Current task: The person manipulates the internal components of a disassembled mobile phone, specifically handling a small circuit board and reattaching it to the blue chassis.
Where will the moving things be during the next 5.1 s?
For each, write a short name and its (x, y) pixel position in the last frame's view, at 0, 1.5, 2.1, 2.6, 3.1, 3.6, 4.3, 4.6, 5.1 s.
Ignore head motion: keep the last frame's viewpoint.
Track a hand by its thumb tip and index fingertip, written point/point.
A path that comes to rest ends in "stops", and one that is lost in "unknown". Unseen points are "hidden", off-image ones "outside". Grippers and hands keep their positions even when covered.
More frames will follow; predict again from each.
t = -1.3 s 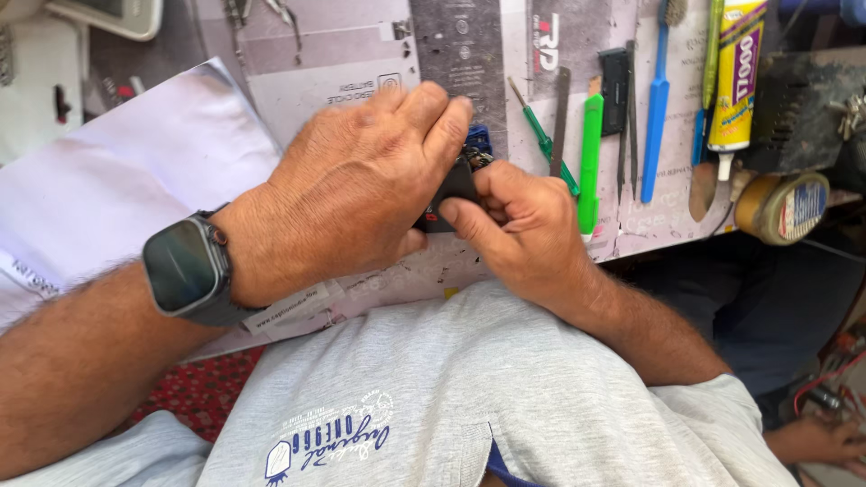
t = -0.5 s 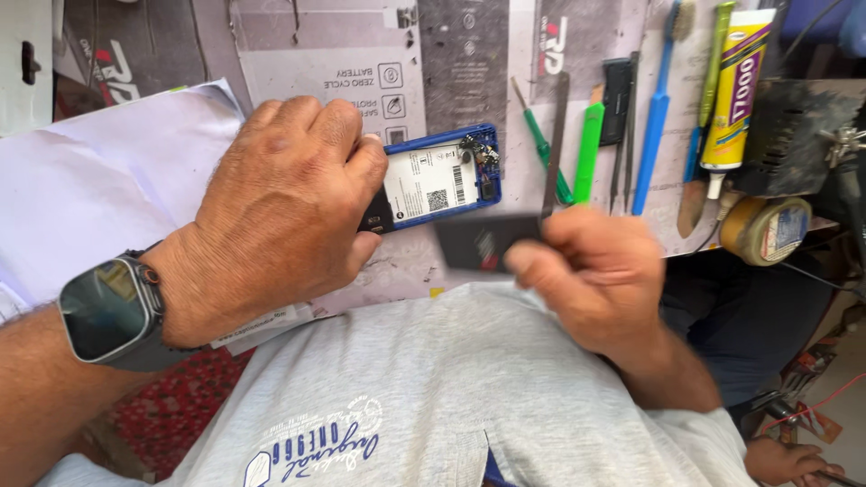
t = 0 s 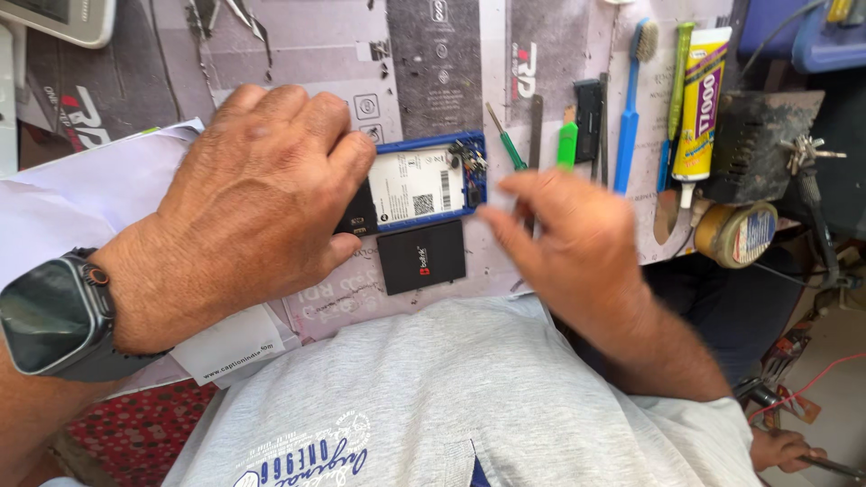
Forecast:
blue phone chassis: (386, 187) (394, 187) (392, 186) (382, 194) (395, 200) (399, 200) stops
left hand: (353, 244)/(350, 157) (356, 254)/(350, 152) (356, 252)/(345, 159) (349, 229)/(347, 152) (364, 256)/(377, 107) (357, 247)/(379, 77) (355, 244)/(375, 70) (355, 249)/(374, 64) (364, 259)/(373, 66)
right hand: (483, 214)/(507, 191) (490, 174)/(507, 178) (483, 177)/(509, 152) (473, 154)/(483, 146) (472, 140)/(483, 139) (475, 143)/(481, 146) (477, 139)/(484, 146) (479, 142)/(486, 149) (483, 146)/(486, 148)

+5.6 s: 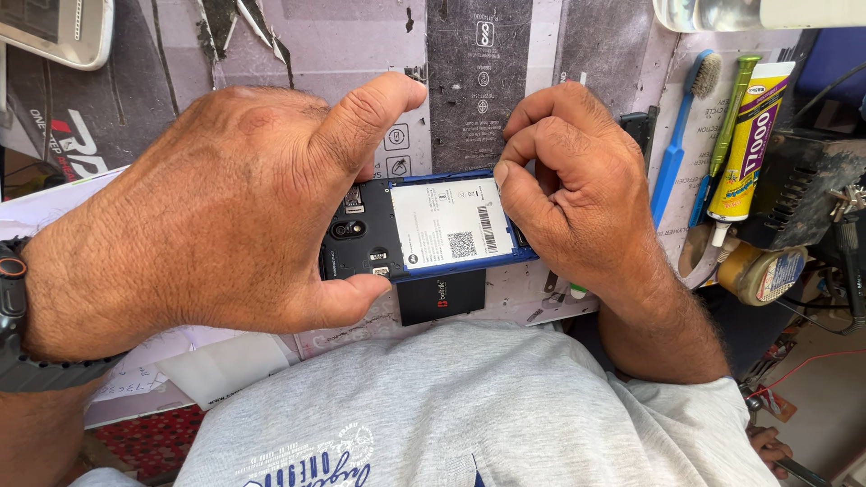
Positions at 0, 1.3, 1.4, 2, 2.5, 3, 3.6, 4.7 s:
blue phone chassis: (422, 226) (444, 223) (447, 223) (456, 214) (461, 214) (459, 215) stops
left hand: (379, 280)/(409, 83) (456, 166)/(463, 163) (452, 172)/(455, 171) (470, 170)/(468, 169) (465, 171)/(463, 174) (464, 174)/(469, 173) (459, 175)/(461, 177) (460, 173)/(456, 182)
right hand: (507, 164)/(511, 170) (498, 179)/(501, 171) (500, 184)/(503, 177) (524, 228)/(539, 172) (507, 224)/(520, 172) (505, 208)/(530, 175) (506, 210)/(521, 190) (501, 196)/(522, 197)

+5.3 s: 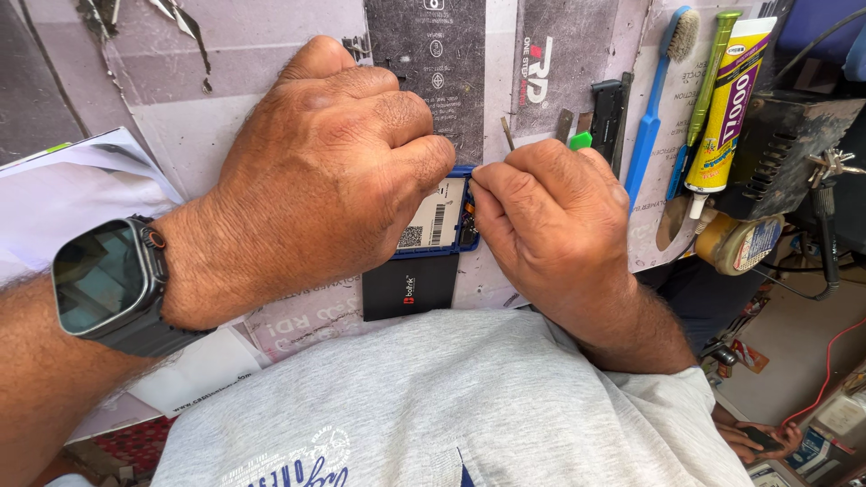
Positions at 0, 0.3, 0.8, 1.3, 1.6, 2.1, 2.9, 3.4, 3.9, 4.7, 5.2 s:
left hand: (425, 168)/(423, 176) (442, 163)/(419, 174) (434, 162)/(419, 173) (434, 160)/(430, 154) (430, 164)/(429, 156) (435, 167)/(430, 160) (423, 159)/(431, 160) (436, 158)/(426, 156) (423, 159)/(421, 163) (426, 155)/(416, 167) (425, 162)/(417, 170)
right hand: (473, 184)/(482, 170) (470, 185)/(477, 170) (475, 179)/(490, 168) (475, 196)/(490, 177) (485, 193)/(495, 186) (492, 197)/(503, 185) (488, 191)/(498, 182) (471, 211)/(494, 177) (470, 213)/(493, 181) (483, 194)/(498, 174) (478, 181)/(489, 173)

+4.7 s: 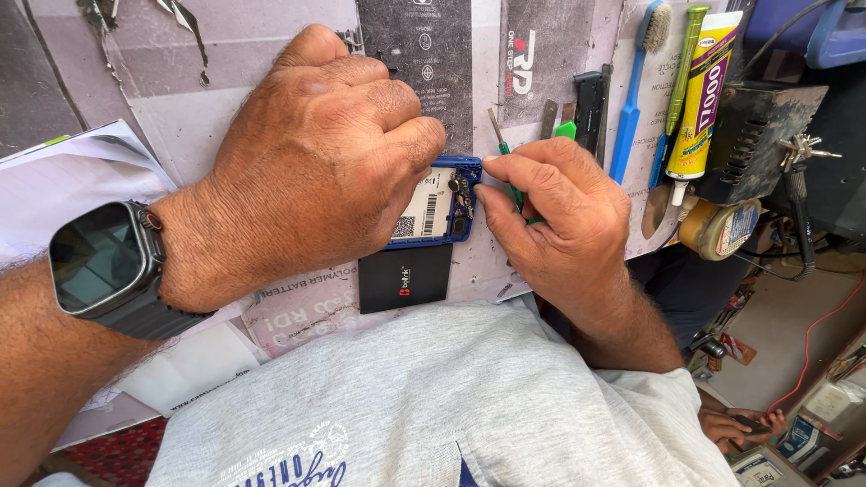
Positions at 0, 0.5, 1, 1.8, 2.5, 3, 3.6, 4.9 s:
blue phone chassis: (418, 211) (419, 213) (399, 214) (416, 209) (442, 202) (439, 205) (421, 211) (444, 227)
left hand: (423, 147)/(414, 158) (423, 153)/(415, 161) (382, 130)/(419, 91) (428, 174)/(423, 155) (426, 156)/(420, 144) (436, 179)/(429, 162) (430, 179)/(448, 151) (442, 176)/(412, 168)
right hand: (480, 186)/(494, 165) (474, 173)/(485, 164) (477, 177)/(487, 172) (473, 165)/(484, 163) (472, 166)/(487, 155) (473, 181)/(489, 167) (476, 178)/(491, 175) (466, 173)/(484, 167)

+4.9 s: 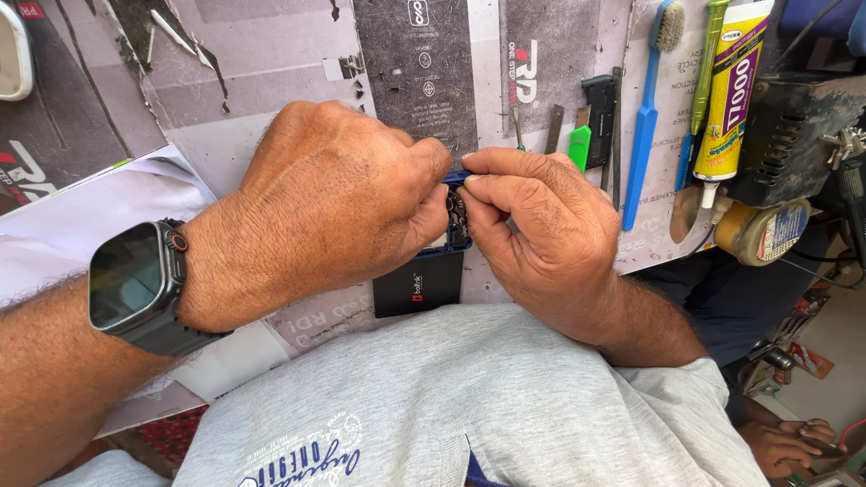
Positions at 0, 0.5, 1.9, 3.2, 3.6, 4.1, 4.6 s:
small circuit board: (456, 208) (455, 206) (457, 202) (459, 202) (460, 202) (461, 189) (461, 187)
left hand: (439, 191)/(411, 184) (435, 194)/(407, 187) (443, 184)/(423, 179) (443, 176)/(439, 176) (440, 171)/(432, 181) (437, 165)/(426, 179) (436, 164)/(419, 186)

